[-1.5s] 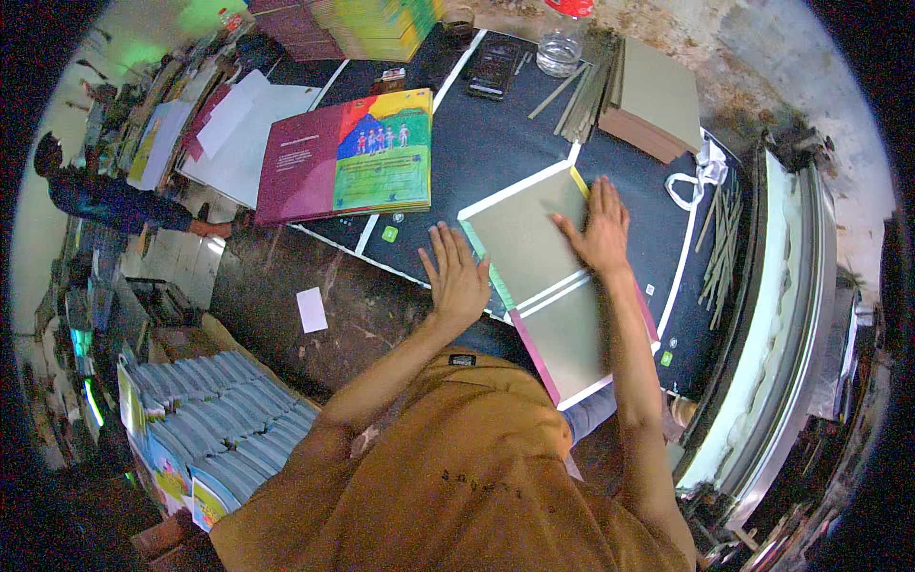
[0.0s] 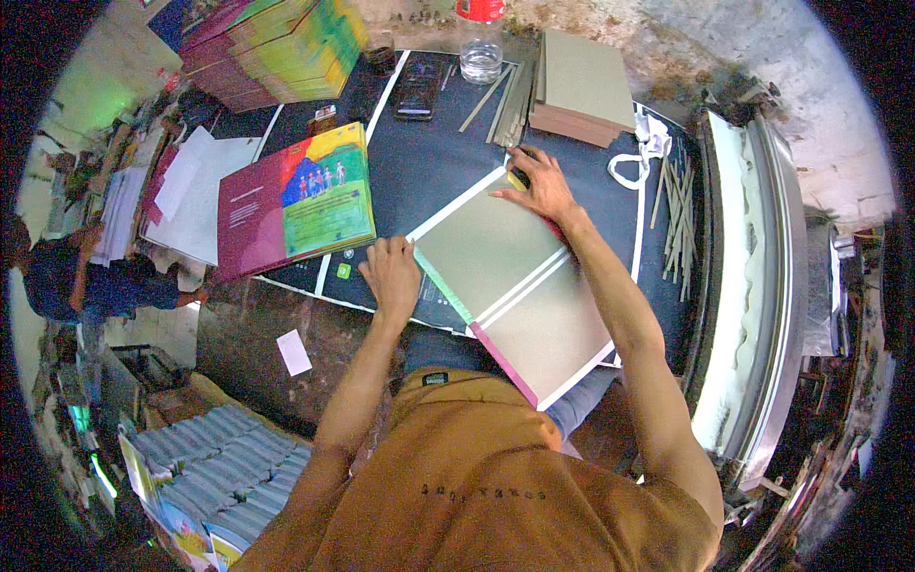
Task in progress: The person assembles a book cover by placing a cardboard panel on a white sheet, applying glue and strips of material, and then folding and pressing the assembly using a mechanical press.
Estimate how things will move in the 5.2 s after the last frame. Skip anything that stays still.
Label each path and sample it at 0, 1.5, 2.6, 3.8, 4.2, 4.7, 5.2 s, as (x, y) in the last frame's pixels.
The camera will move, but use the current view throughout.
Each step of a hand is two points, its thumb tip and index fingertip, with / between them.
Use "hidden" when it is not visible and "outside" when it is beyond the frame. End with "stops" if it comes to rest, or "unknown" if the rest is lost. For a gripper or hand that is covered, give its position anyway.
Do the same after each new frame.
left hand: (410, 245)/(403, 244) (410, 247)/(404, 247) (390, 237)/(404, 241) (473, 265)/(439, 236) (480, 255)/(439, 223) (576, 231)/(546, 204) (475, 257)/(447, 250)
right hand: (500, 194)/(512, 168) (498, 194)/(515, 144) (482, 202)/(493, 144) (472, 235)/(469, 198) (493, 214)/(489, 194) (509, 331)/(557, 293) (551, 251)/(580, 216)

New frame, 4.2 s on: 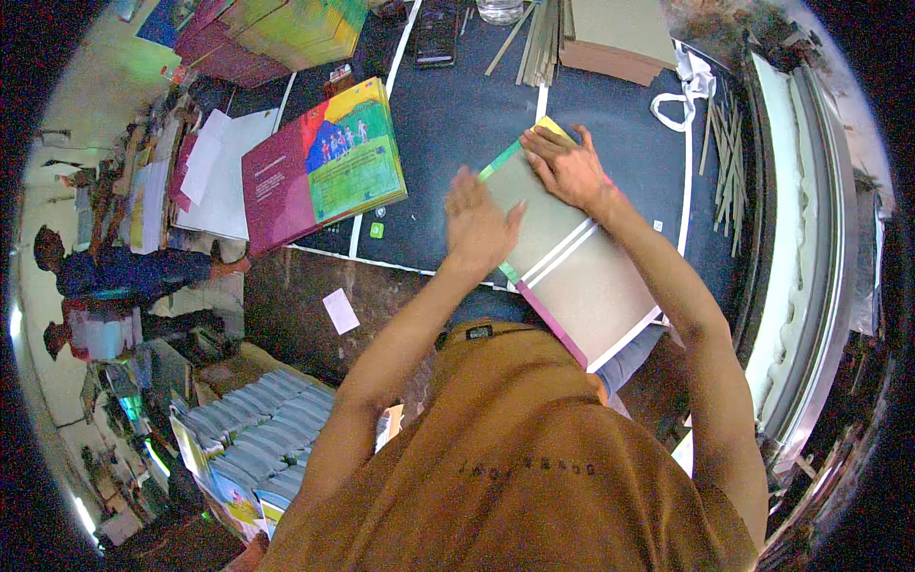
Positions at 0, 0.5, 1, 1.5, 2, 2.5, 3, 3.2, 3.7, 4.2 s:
colorful hardcover book case: (558, 249) (570, 239) (569, 250) (572, 256) (573, 255) (573, 257) stops
left hand: (520, 205)/(474, 174) (621, 177)/(587, 148) (514, 208)/(484, 201) (538, 179)/(508, 145) (509, 144)/(501, 140) (510, 143)/(504, 138) (499, 142)/(518, 144) (504, 138)/(515, 147) (601, 197)/(591, 160) (579, 190)/(569, 151)
right hand: (530, 160)/(524, 140) (554, 285)/(603, 244) (595, 198)/(624, 161) (597, 183)/(644, 156) (624, 172)/(641, 158) (609, 164)/(640, 150) (608, 167)/(642, 157) (606, 168)/(641, 154) (605, 173)/(645, 131) (604, 179)/(624, 148)

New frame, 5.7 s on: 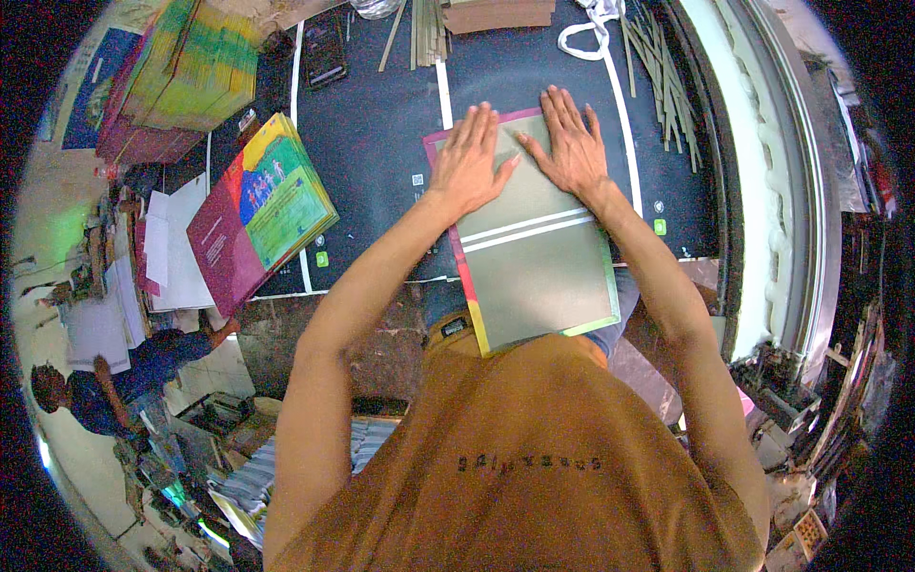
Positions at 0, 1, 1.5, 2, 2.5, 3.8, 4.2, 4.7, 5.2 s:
colorful hardcover book case: (526, 229) (526, 228) (522, 211) (468, 123) (481, 174) (492, 171) (494, 179) stops
left hand: (511, 155)/(489, 110) (475, 77)/(456, 59) (480, 89)/(478, 73) (370, 192)/(327, 138) (471, 286)/(468, 282) (498, 142)/(466, 110) (515, 135)/(491, 96) (481, 128)/(474, 102) (490, 130)/(475, 102)
right hand: (523, 136)/(546, 97) (593, 162)/(601, 154) (633, 283)/(617, 291) (642, 187)/(620, 190) (612, 202)/(604, 206) (604, 136)/(602, 148) (542, 147)/(574, 109) (489, 133)/(497, 97) (477, 280)/(496, 236)

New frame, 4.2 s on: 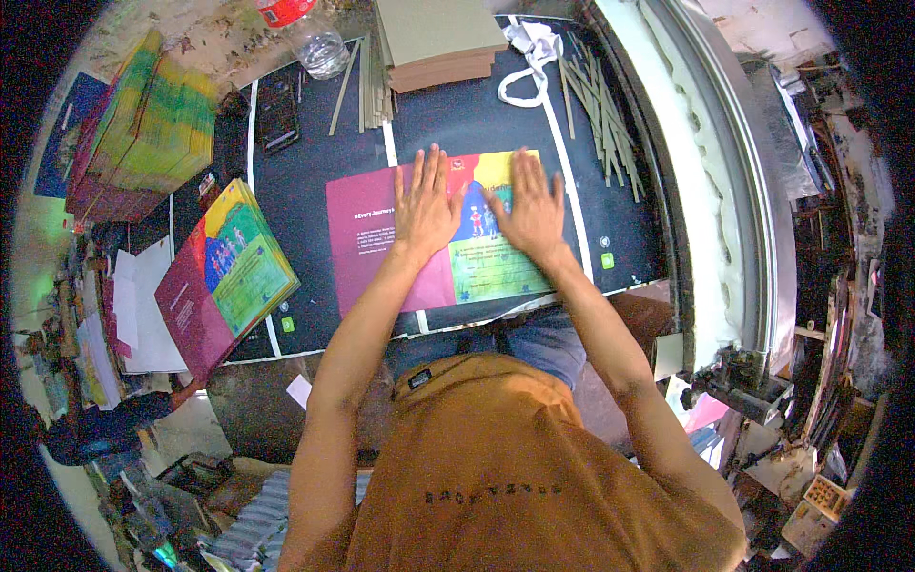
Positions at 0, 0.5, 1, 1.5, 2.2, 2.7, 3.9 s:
colorful hardcover book case: (445, 233) (440, 234) (439, 237) (437, 233) (182, 291) (227, 279) (201, 289)
left hand: (462, 188)/(437, 152) (429, 184)/(422, 159) (437, 186)/(423, 159) (448, 307)/(429, 269) (163, 327)/(164, 340) (227, 373)/(205, 347) (233, 225)/(229, 220)
right hand: (488, 197)/(517, 157) (436, 188)/(443, 152) (437, 331)/(451, 288) (498, 245)/(505, 229) (346, 181)/(354, 174) (326, 290)/(320, 255) (471, 310)/(468, 294)

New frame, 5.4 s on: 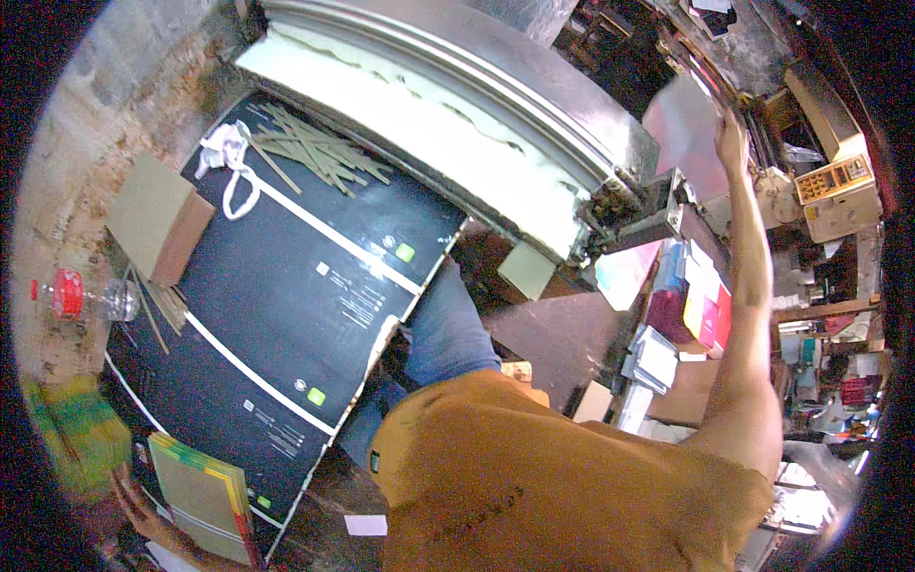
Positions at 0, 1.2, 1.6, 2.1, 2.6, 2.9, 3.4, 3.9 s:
printed cover sheet with white back: (686, 136) (500, 42) (490, 52) (430, 114) (223, 264) (260, 306) (288, 329) (288, 329)
left hand: (127, 487)/(114, 470) (444, 98)/(440, 104) (469, 97)/(470, 111) (382, 160)/(389, 180) (127, 367)/(123, 366) (272, 457)/(261, 455) (160, 258)/(135, 252) (156, 241)/(144, 244)
right hand: (714, 118)/(718, 111) (496, 62)/(482, 35) (497, 54)/(476, 39) (345, 34)/(299, 35) (223, 94)/(207, 86) (374, 263)/(368, 258) (414, 303)/(392, 286) (345, 289)/(319, 266)

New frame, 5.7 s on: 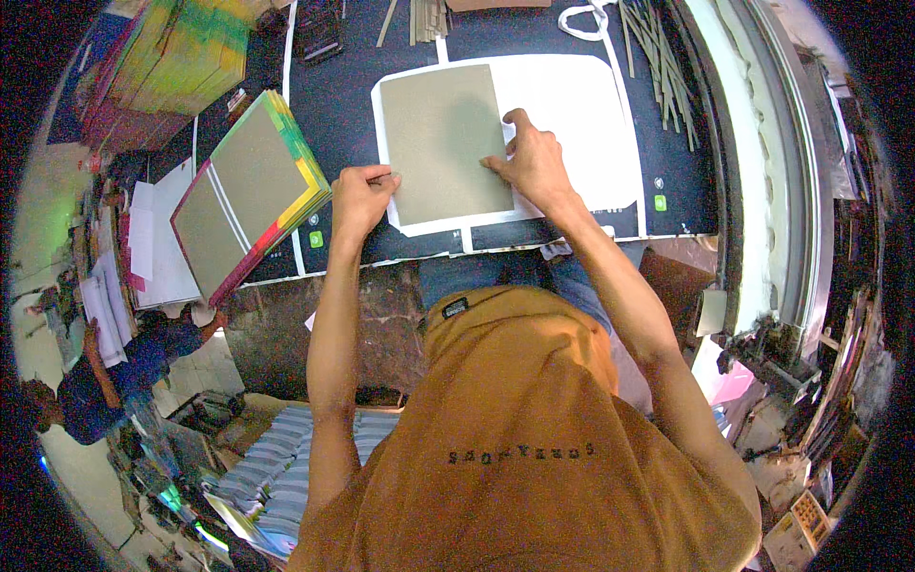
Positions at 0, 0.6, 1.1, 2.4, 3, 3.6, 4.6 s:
left hand: (398, 178)/(384, 169) (396, 177)/(381, 172) (388, 175)/(366, 160) (470, 149)/(464, 113) (471, 148)/(465, 113) (472, 149)/(464, 113) (369, 45)/(357, 46)
right hand: (490, 162)/(509, 122) (486, 164)/(502, 131) (485, 165)/(504, 133) (576, 194)/(591, 146) (577, 194)/(592, 146) (577, 194)/(591, 147) (561, 131)/(584, 86)

